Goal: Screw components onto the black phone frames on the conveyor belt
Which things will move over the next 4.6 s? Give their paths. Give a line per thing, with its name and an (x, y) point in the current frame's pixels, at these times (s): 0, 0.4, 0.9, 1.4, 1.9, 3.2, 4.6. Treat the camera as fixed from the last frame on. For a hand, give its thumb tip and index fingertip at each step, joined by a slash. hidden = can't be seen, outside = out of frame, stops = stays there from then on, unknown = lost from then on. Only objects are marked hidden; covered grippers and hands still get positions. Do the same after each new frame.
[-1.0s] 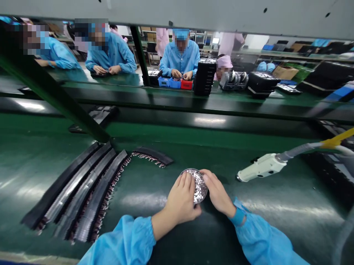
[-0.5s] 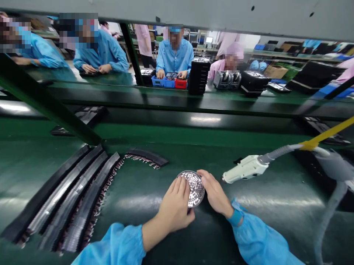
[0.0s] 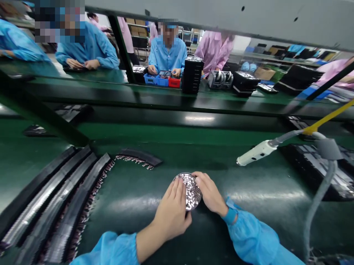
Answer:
round metal screw tray: (187, 191) (186, 182) (186, 186) (183, 179) (186, 185) (186, 185) (186, 188)
left hand: (191, 209)/(187, 185) (190, 200)/(186, 174) (192, 202)/(187, 177) (194, 195)/(185, 171) (198, 200)/(194, 179) (202, 202)/(191, 178) (193, 205)/(190, 182)
right hand: (195, 176)/(188, 176) (194, 172)/(187, 170) (194, 176)/(188, 173) (190, 167)/(184, 165) (192, 171)/(188, 168) (187, 166)/(181, 166) (201, 174)/(194, 174)

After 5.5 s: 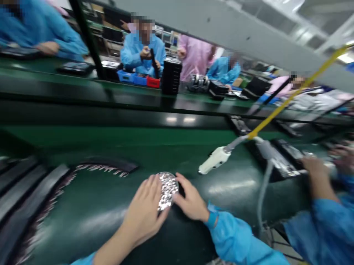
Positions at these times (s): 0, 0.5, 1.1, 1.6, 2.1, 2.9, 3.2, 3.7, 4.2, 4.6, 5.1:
round metal screw tray: (165, 191) (157, 189) (171, 200) (168, 202) (176, 215) (169, 208) (165, 202) (163, 201) (168, 194) (168, 194) (171, 195)
left hand: (169, 204)/(164, 181) (147, 185)/(152, 175) (144, 184)/(149, 177) (141, 177)/(146, 179) (115, 180)/(122, 173) (152, 200)/(155, 184) (141, 190)/(143, 181) (142, 187)/(142, 180) (160, 219)/(160, 180) (161, 213)/(160, 179) (172, 219)/(165, 181)
right hand: (173, 195)/(174, 179) (157, 213)/(158, 172) (169, 214)/(170, 180) (171, 222)/(167, 185) (177, 235)/(173, 196) (172, 233)/(163, 182) (173, 231)/(161, 182) (171, 230)/(160, 181) (170, 219)/(166, 176) (170, 231)/(166, 179) (210, 182)/(224, 178)

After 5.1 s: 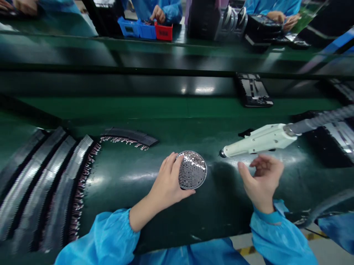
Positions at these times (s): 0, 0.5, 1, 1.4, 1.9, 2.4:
round metal screw tray: (191, 170) (192, 169) (193, 168) (191, 169) (213, 158) (217, 156)
white electric screwdriver: (260, 141) (260, 141) (260, 141) (263, 131) (309, 127) (333, 106)
left hand: (191, 191)/(183, 157) (195, 181)/(192, 146) (197, 184)/(190, 150) (188, 188)/(187, 153) (207, 175)/(217, 142) (207, 171)/(206, 155)
right hand: (238, 163)/(258, 159) (242, 163)/(262, 155) (239, 158)/(263, 149) (240, 135)/(247, 130) (285, 126)/(288, 125) (296, 107)/(302, 100)

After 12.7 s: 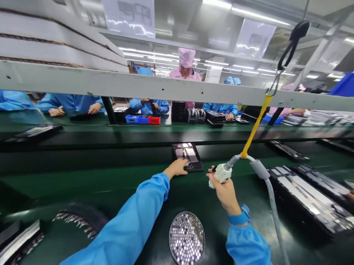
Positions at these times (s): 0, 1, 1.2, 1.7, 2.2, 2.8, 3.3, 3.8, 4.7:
white electric screwdriver: (221, 175) (224, 182) (221, 185) (219, 186) (218, 190) (208, 192) (211, 194) (209, 196) (216, 189)
black phone frame: (187, 156) outside outside outside outside outside outside outside outside
left hand: (189, 170)/(189, 164) outside (124, 250)/(128, 227) (142, 218)/(144, 220) (138, 225)/(143, 219) (108, 230)/(106, 229) (105, 243)/(110, 229) (107, 234)/(107, 235) (126, 244)/(126, 258)
right hand: (210, 174)/(211, 170) (206, 183)/(209, 178) (203, 187)/(207, 180) (200, 189)/(204, 182) (198, 190)/(202, 184) (191, 196)/(194, 189) (192, 196)/(197, 189) (193, 197)/(198, 189) (197, 190)/(202, 183)

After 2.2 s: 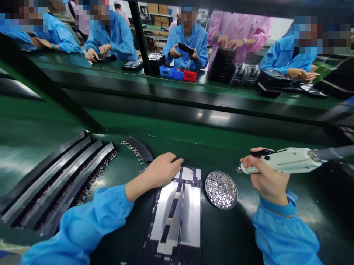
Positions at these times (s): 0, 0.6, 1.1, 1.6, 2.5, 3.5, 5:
white electric screwdriver: (280, 162) (267, 162) (271, 164) (266, 166) (281, 161) (283, 159) (302, 160)
left hand: (177, 165)/(179, 162) (153, 162)/(151, 161) (153, 169)/(154, 161) (153, 164)/(153, 165) (171, 175)/(170, 183) (198, 177)/(202, 175) (198, 187)/(189, 183)
right hand: (249, 156)/(254, 151) (239, 159)/(243, 154) (242, 159)/(247, 155) (243, 160)/(249, 155) (250, 155)/(256, 151) (252, 155)/(256, 150) (264, 154)/(270, 149)

